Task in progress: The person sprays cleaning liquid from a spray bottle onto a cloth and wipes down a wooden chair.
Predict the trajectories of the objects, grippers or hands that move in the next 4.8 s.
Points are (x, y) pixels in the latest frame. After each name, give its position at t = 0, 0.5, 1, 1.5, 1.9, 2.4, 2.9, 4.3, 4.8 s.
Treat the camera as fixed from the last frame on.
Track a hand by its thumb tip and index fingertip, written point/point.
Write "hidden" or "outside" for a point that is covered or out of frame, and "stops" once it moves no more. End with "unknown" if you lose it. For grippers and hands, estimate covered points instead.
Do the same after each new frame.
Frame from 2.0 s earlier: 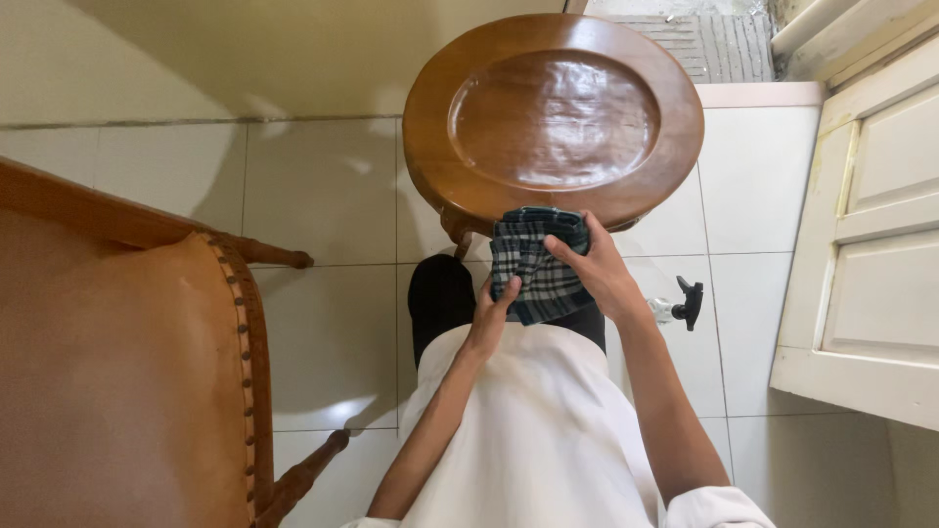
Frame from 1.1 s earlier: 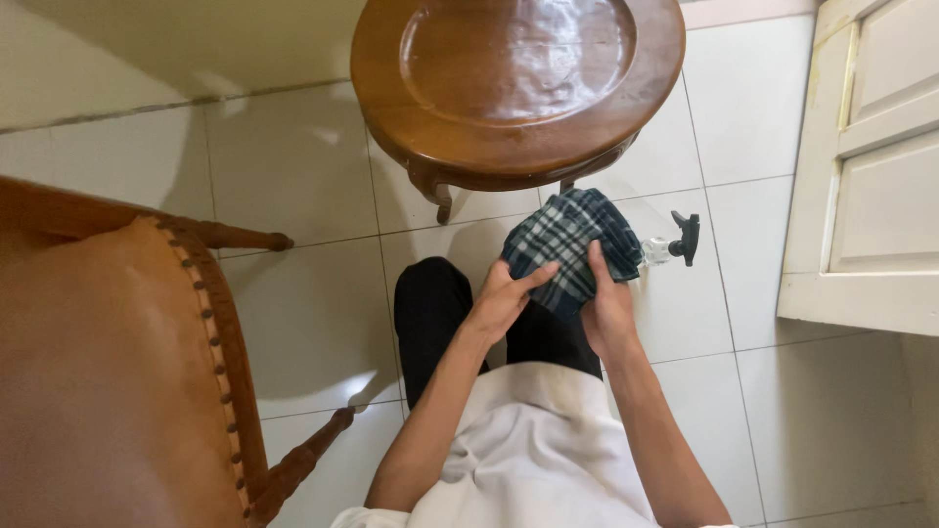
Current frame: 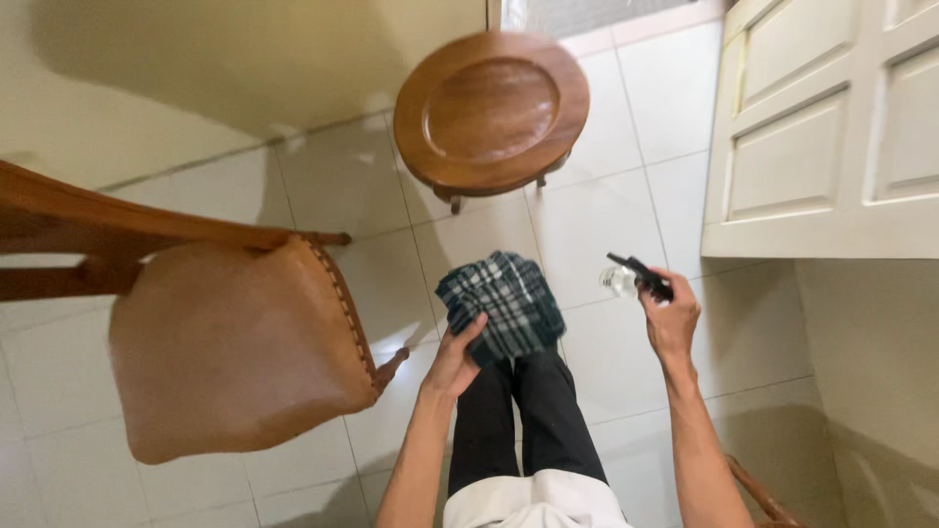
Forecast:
dark green plaid cloth: (502, 307) (532, 390) outside outside outside outside outside outside outside
clear spray bottle with black trigger: (631, 279) outside outside hidden hidden hidden hidden hidden hidden
left hand: (480, 318)/(484, 300) (513, 395)/(504, 353) (536, 484)/(559, 483) outside outside outside outside outside outside
right hand: (641, 285)/(654, 270) (681, 476)/(701, 453) outside outside outside outside outside outside outside

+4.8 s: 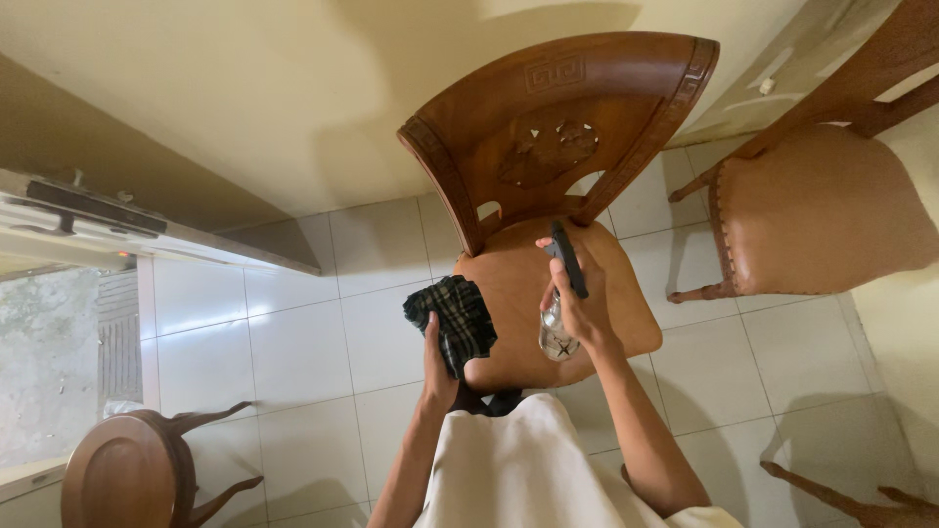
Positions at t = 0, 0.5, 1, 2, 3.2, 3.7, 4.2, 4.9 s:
dark green plaid cloth: (455, 318) (460, 322) (460, 325) (465, 339) (443, 366) (448, 446) outside outside
clear spray bottle with black trigger: (559, 305) (606, 294) (618, 298) (580, 361) (524, 394) (483, 500) outside outside
left hand: (431, 316)/(460, 303) (438, 316)/(467, 309) (439, 320)/(469, 311) (451, 331)/(468, 325) (429, 362)/(443, 352) (430, 433)/(458, 434) outside/(541, 526) outside
right hand: (556, 258)/(545, 245) (637, 233)/(615, 244) (658, 245)/(637, 245) (593, 305)/(580, 319) (518, 365)/(521, 339) (488, 491)/(507, 476) outside outside

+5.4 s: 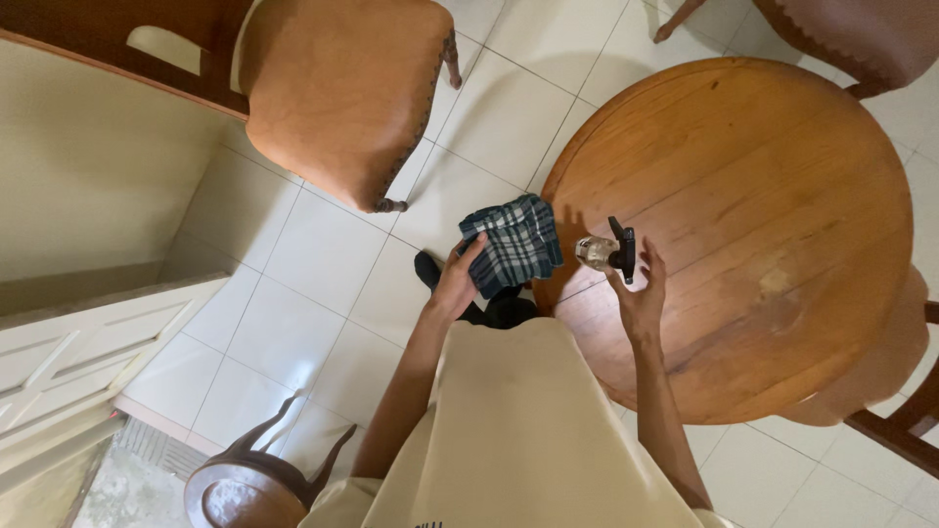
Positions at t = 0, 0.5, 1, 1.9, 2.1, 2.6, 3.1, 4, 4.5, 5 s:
dark green plaid cloth: (512, 242) (459, 230) (365, 225) (205, 227) (165, 248) (181, 233) (154, 208) (176, 121) (163, 123) (174, 140)
left hand: (481, 235)/(494, 230) (473, 278)/(459, 228) (372, 243)/(343, 223) (206, 240)/(210, 224) (156, 250)/(166, 231) (128, 252)/(120, 236) (163, 214)/(159, 204) (210, 146)/(206, 128) (156, 155)/(176, 141) (131, 180)/(169, 145)
right hand: (609, 268)/(650, 239) (509, 226)/(477, 217) (402, 231)/(379, 228) (216, 251)/(223, 213) (180, 247)/(187, 206) (195, 204)/(216, 202) (170, 208)/(169, 186) (148, 142)/(146, 131) (184, 175)/(146, 156) (196, 120)/(212, 115)

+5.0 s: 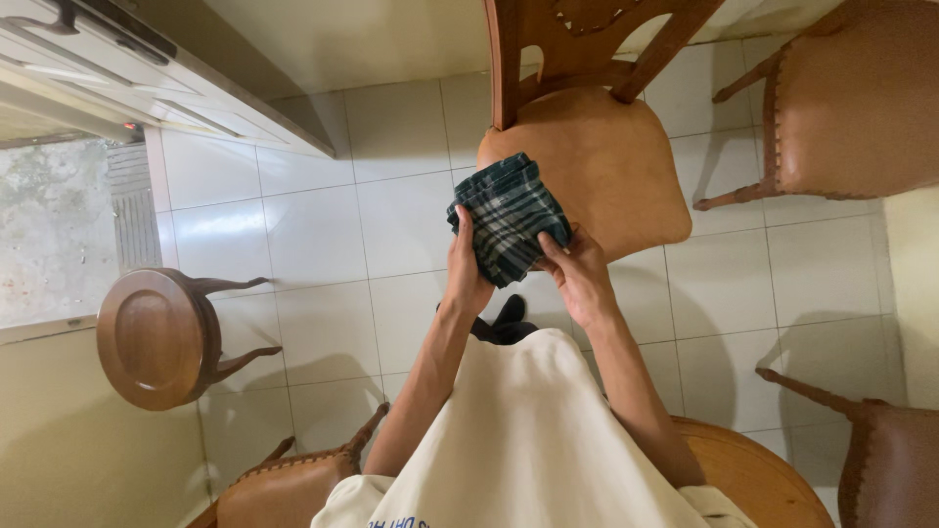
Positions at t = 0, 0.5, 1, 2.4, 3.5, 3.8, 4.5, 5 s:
dark green plaid cloth: (509, 217) (502, 222) (454, 149) outside outside outside outside outside
left hand: (458, 208)/(495, 203) (492, 204)/(482, 164) (420, 90)/(435, 95) outside outside outside outside outside
right hand: (543, 235)/(548, 232) (516, 218)/(509, 212) (462, 153)/(467, 143) outside outside outside outside outside

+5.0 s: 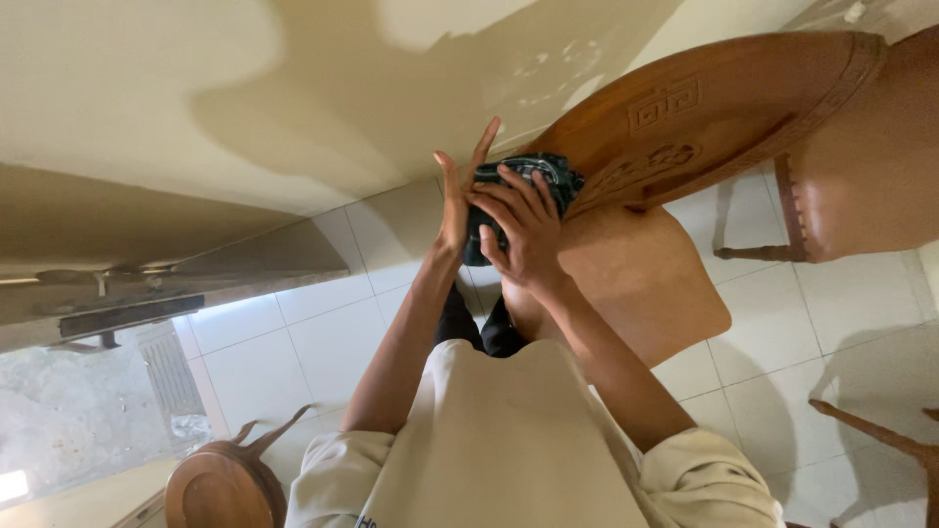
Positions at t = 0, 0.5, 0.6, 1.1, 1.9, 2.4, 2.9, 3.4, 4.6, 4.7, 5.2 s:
dark green plaid cloth: (521, 201) (575, 156) (578, 151) (643, 134) (699, 116) (695, 126) (699, 137) (752, 111) (734, 107) (734, 102) (867, 113)
left hand: (432, 156)/(495, 119) (520, 132)/(532, 113) (542, 137)/(541, 101) (556, 184)/(547, 143) (560, 176)/(564, 148) (574, 198)/(585, 167) (577, 205)/(588, 173) (575, 207)/(578, 168) (573, 189)/(585, 172) (575, 194)/(586, 176) (566, 224)/(579, 205)
right hand: (488, 213)/(483, 188) (545, 170)/(532, 144) (543, 173)/(531, 142) (607, 150)/(595, 114) (669, 120)/(666, 76) (668, 126)/(682, 82) (670, 136)/(689, 91) (720, 111)/(727, 69) (712, 100)/(729, 57) (708, 102)/(726, 56) (832, 99)/(858, 56)

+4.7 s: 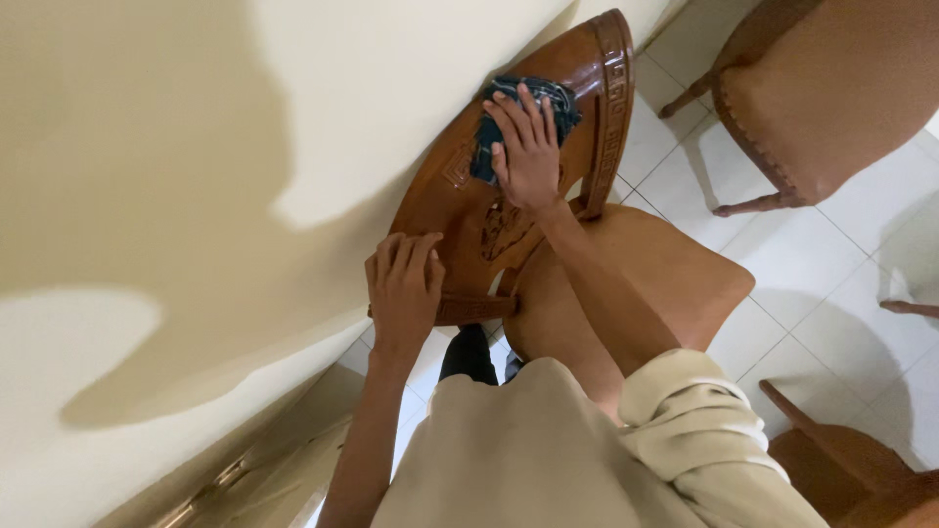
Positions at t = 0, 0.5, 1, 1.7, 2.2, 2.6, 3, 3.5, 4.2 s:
dark green plaid cloth: (525, 125) (628, 77) (562, 122) (516, 162) (608, 105) (569, 142) (536, 163) (594, 94) (529, 148)
left hand: (434, 258)/(435, 240) (435, 285)/(440, 265) (430, 272)/(438, 264) (459, 262)/(458, 236) (460, 261)/(462, 237) (475, 263)/(477, 229) (482, 255)/(483, 217) (477, 253)/(477, 219) (439, 283)/(446, 265)
right hand: (504, 136)/(498, 99) (593, 84)/(591, 45) (535, 129)/(542, 89) (491, 173)/(485, 135) (589, 98)/(599, 62) (543, 144)/(568, 106) (513, 174)/(523, 133) (565, 88)/(574, 62) (501, 152)/(514, 114)

